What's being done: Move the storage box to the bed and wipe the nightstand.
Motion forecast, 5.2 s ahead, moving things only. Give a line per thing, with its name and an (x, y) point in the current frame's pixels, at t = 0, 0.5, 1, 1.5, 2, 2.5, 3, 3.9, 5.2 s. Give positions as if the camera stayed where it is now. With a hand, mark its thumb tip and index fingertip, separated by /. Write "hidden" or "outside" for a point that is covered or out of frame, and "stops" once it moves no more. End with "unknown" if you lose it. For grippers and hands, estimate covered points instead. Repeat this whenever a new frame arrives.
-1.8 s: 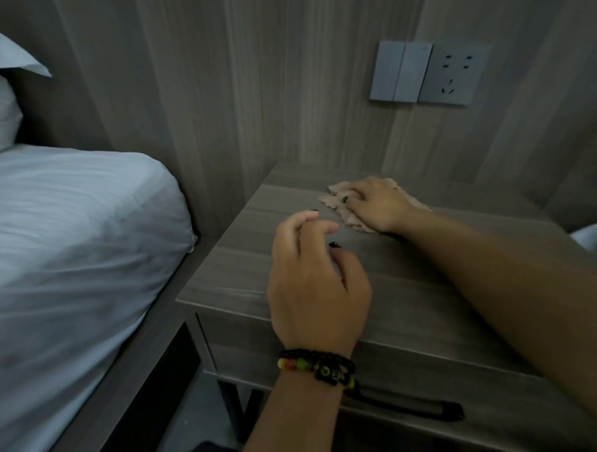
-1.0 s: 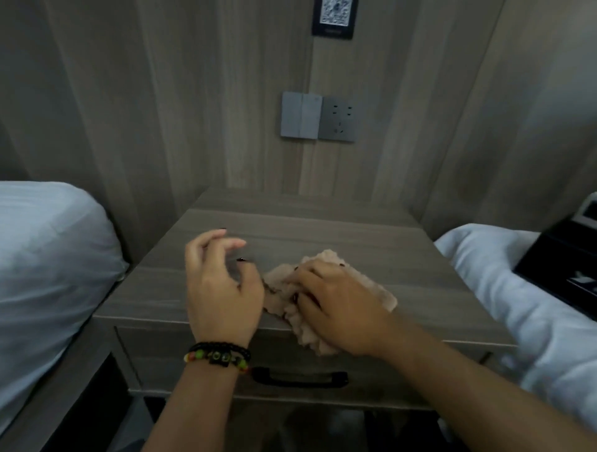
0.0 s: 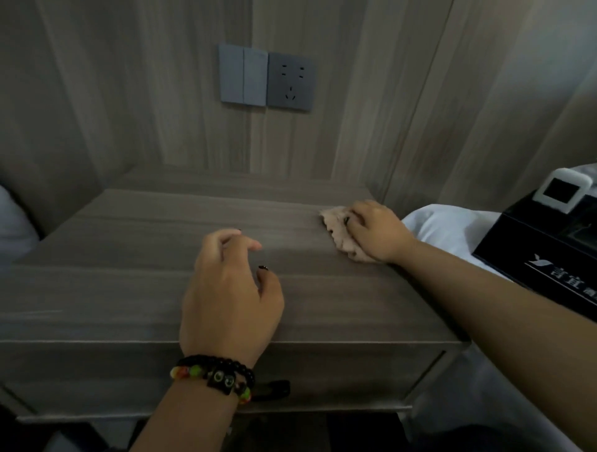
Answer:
beige cleaning cloth: (347, 233) (313, 200) (321, 220) (301, 267) (232, 280) (42, 319) (107, 241) (155, 191) (376, 286)
left hand: (266, 267)/(261, 246) (263, 274)/(260, 247) (197, 276)/(190, 243) (151, 265)/(140, 238) outside outside (47, 251)/outside (92, 264)/(81, 250) (229, 276)/(238, 251)
right hand: (348, 217)/(347, 225) (301, 191)/(307, 188) (310, 200)/(316, 202) (294, 248)/(290, 241) (222, 261)/(221, 266) outside/(0, 293) (104, 223)/(113, 231) (150, 179)/(159, 183) (362, 265)/(357, 259)

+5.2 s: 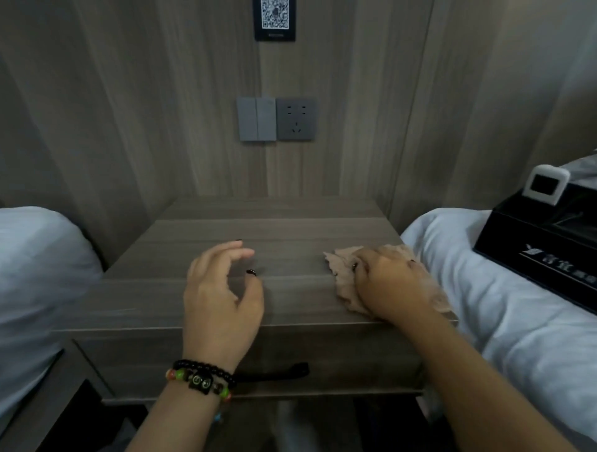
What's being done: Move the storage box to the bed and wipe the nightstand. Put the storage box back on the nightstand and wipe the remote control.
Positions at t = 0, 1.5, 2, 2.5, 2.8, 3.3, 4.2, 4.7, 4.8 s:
beige cleaning cloth: (373, 280) (393, 277) stops
black hotel storage box: (546, 242) outside (546, 226) (460, 169) (306, 186) (223, 228) (215, 216) stops
white remote control: (546, 185) (546, 185) (546, 185) (546, 185) (546, 185) (546, 185) (134, 184) (153, 125) (190, 158)
left hand: (251, 274)/(256, 254) (564, 222)/(560, 248) unknown
right hand: (360, 263)/(358, 259) outside unknown

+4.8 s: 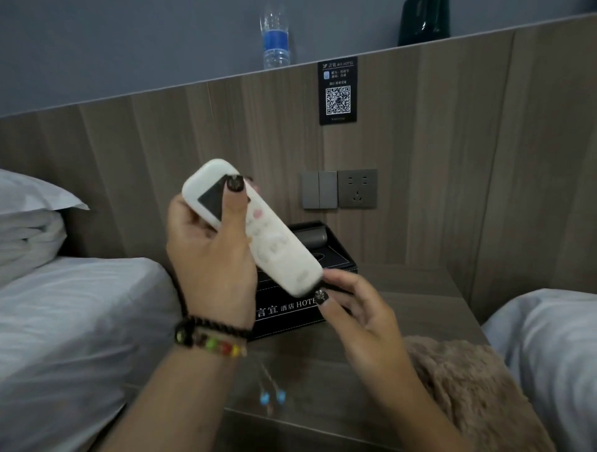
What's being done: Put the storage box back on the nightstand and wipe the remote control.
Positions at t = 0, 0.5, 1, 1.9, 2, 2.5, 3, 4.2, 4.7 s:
beige cleaning cloth: (471, 393) (471, 393) (471, 393) (410, 387) (385, 406) (376, 408) (388, 399) (408, 381) (434, 368)
white remote control: (254, 228) (290, 319) (310, 313) (316, 318) (309, 307) (305, 304) (341, 336) (362, 364) (355, 373)
left hand: (235, 174)/(224, 181) (243, 280)/(257, 269) (302, 311)/(307, 292) (319, 311)/(327, 302) (317, 311)/(325, 303) (301, 309)/(318, 300) (336, 336)/(357, 322) (365, 388)/(365, 335) (351, 375)/(382, 363)
right hand: (314, 299)/(317, 273) (325, 364)/(326, 329) (390, 329)/(392, 300) (401, 351)/(391, 318) (376, 370)/(362, 335) (372, 373)/(353, 341) (377, 369)/(362, 337) (398, 343)/(392, 314) (424, 320)/(418, 304)

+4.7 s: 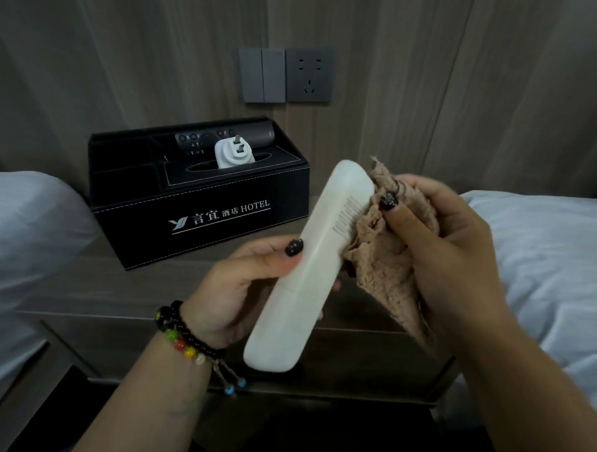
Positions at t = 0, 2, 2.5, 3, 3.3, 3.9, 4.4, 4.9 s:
beige cleaning cloth: (392, 252) (420, 263) (421, 267) (387, 259) (339, 280) (335, 283) stops
white remote control: (310, 266) (340, 175) (363, 210) stops
slim black remote control: (225, 137) (225, 137) (225, 137) (225, 137) (225, 137) (225, 137) (231, 135) (178, 82)
left hand: (309, 260)/(341, 250) (349, 125)/(359, 153) (388, 202)/(354, 189) (367, 171)/(348, 141) (178, 105)/(178, 88) (211, 149)/(198, 124) (212, 147)/(192, 131) (145, 73)/(140, 67)
right hand: (387, 203)/(383, 185) (444, 219)/(429, 209) (469, 220)/(454, 212) (418, 219)/(411, 202) (343, 249)/(332, 232) (341, 251)/(326, 236) (337, 259)/(330, 242) (327, 254)/(333, 235)

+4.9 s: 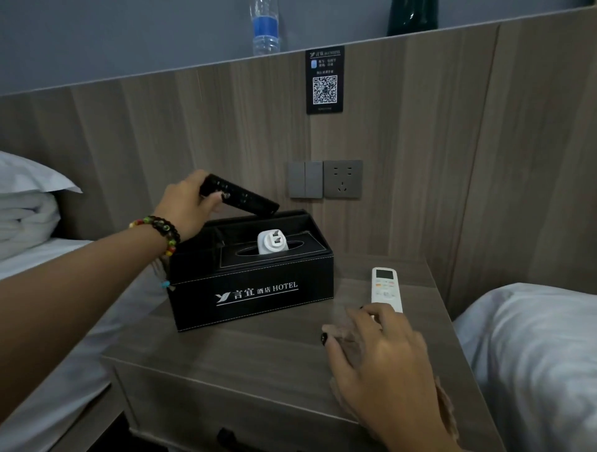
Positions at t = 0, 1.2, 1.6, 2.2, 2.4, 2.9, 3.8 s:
beige cleaning cloth: (350, 368) (398, 366) stops
slim black remote control: (239, 196) (210, 307) (98, 236) (104, 231) (116, 229) (119, 227) (109, 229)
left hand: (218, 191)/(216, 187) (208, 316)/(234, 282) (111, 237)/(147, 221) (121, 236)/(130, 224) (134, 237)/(138, 223) (136, 234)/(139, 220) (128, 234)/(132, 221)

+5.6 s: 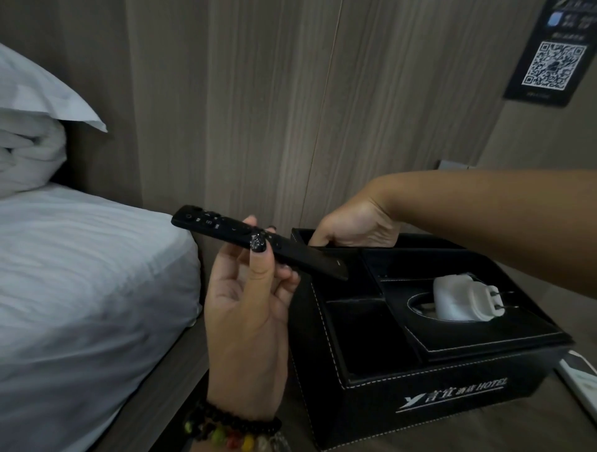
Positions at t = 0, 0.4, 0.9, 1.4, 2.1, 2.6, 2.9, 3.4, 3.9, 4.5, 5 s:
slim black remote control: (261, 243) (261, 243) (266, 245) (268, 244) (258, 316) outside outside outside outside outside outside
black remote with many buttons: hidden hidden (319, 241) (379, 207) (455, 284) (407, 308) stops
left hand: (264, 245)/(259, 215) (264, 243)/(260, 217) (273, 241)/(265, 217) (273, 247)/(266, 218) (287, 339)/(263, 256) outside/(457, 375) outside outside outside outside outside

